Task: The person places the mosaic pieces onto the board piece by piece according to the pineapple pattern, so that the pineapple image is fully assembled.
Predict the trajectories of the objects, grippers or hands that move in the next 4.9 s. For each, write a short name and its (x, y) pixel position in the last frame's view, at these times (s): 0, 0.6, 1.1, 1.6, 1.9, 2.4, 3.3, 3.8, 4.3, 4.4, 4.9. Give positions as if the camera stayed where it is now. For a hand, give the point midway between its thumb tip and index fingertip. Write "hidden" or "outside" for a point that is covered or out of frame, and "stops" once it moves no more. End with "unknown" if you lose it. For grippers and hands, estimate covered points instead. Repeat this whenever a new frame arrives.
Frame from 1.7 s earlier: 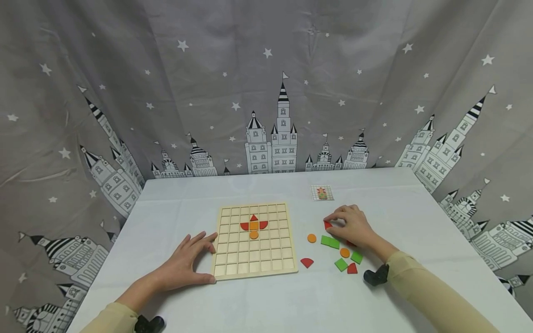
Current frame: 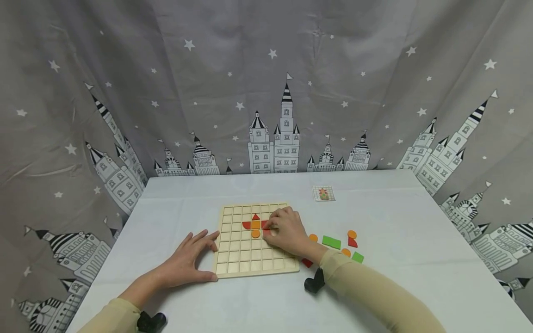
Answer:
red quarter-circle tile: (352, 243) (352, 243) (352, 243) (352, 243) (352, 241) (346, 235) (346, 234) (346, 234) (343, 227) (336, 224) (260, 232)
orange round tile: (352, 235) (352, 235) (352, 235) (352, 235) (352, 235) (346, 226) stops
right hand: (254, 232) (255, 232) (292, 221) (346, 243) (346, 242) (337, 234) (339, 233) (339, 234) (334, 229) (326, 226) (255, 230)

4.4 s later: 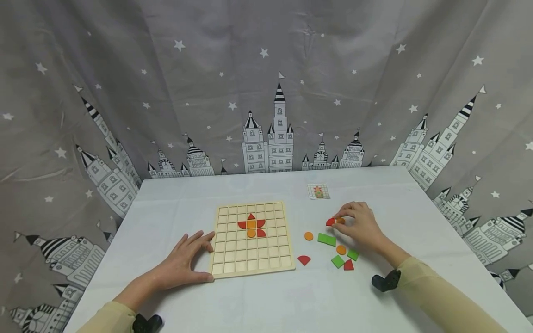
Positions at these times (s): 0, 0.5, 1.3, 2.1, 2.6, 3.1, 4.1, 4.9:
red quarter-circle tile: (331, 222) (255, 231) (242, 234) stops
right hand: (321, 224) (250, 230) (235, 234) (288, 215) (320, 228) (330, 231) (328, 235) (327, 235)

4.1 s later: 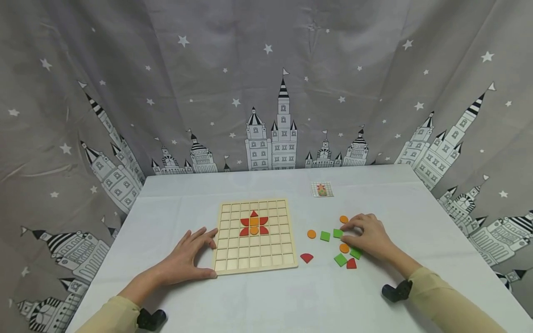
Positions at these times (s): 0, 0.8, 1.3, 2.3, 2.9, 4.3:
green square tile: (338, 233) (337, 233) (334, 230) (259, 239) (254, 241) (254, 240)
right hand: (331, 234) (331, 234) (327, 231) (253, 239) (248, 240) (331, 218)

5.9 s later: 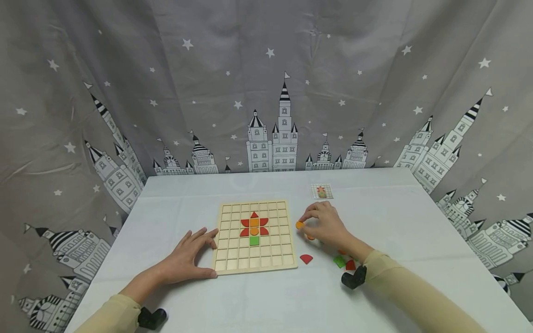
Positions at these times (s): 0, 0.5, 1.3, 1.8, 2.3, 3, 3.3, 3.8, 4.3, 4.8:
orange round tile: (300, 226) (268, 241) stops
orange round tile: (311, 237) (311, 237) (311, 237) (311, 236) (311, 235) (311, 236) (311, 235) (305, 232) (269, 233) (246, 242)
right hand: (291, 226) (258, 240) (257, 239) (283, 228) (299, 234) (301, 236) (301, 235) (294, 233) (260, 234) (236, 241)

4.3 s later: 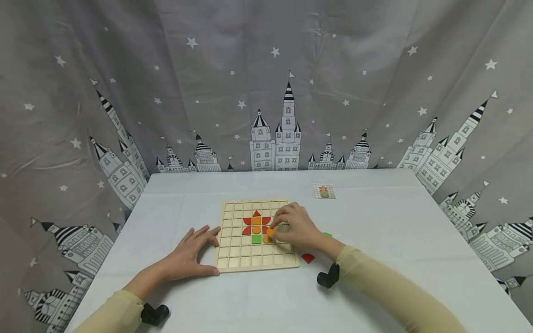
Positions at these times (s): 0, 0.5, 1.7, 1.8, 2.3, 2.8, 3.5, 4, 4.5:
orange round tile: (272, 232) (248, 241) stops
right hand: (262, 232) (238, 240) (264, 226) (275, 223) (324, 225) (320, 236) stops

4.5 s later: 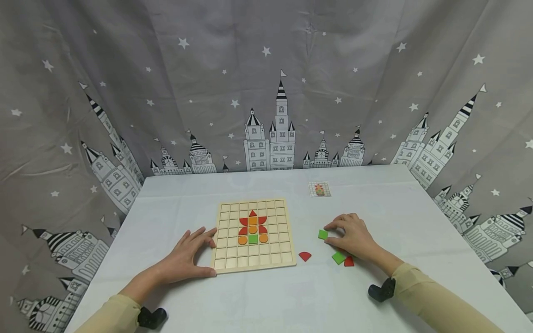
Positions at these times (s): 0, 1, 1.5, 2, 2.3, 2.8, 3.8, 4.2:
orange round tile: hidden (343, 246) (341, 245) (331, 240) (300, 235) (258, 248) (253, 248) (253, 248)
right hand: (315, 235) (331, 246) (331, 246) (319, 240) (290, 236) (249, 248) (249, 246) (252, 244)

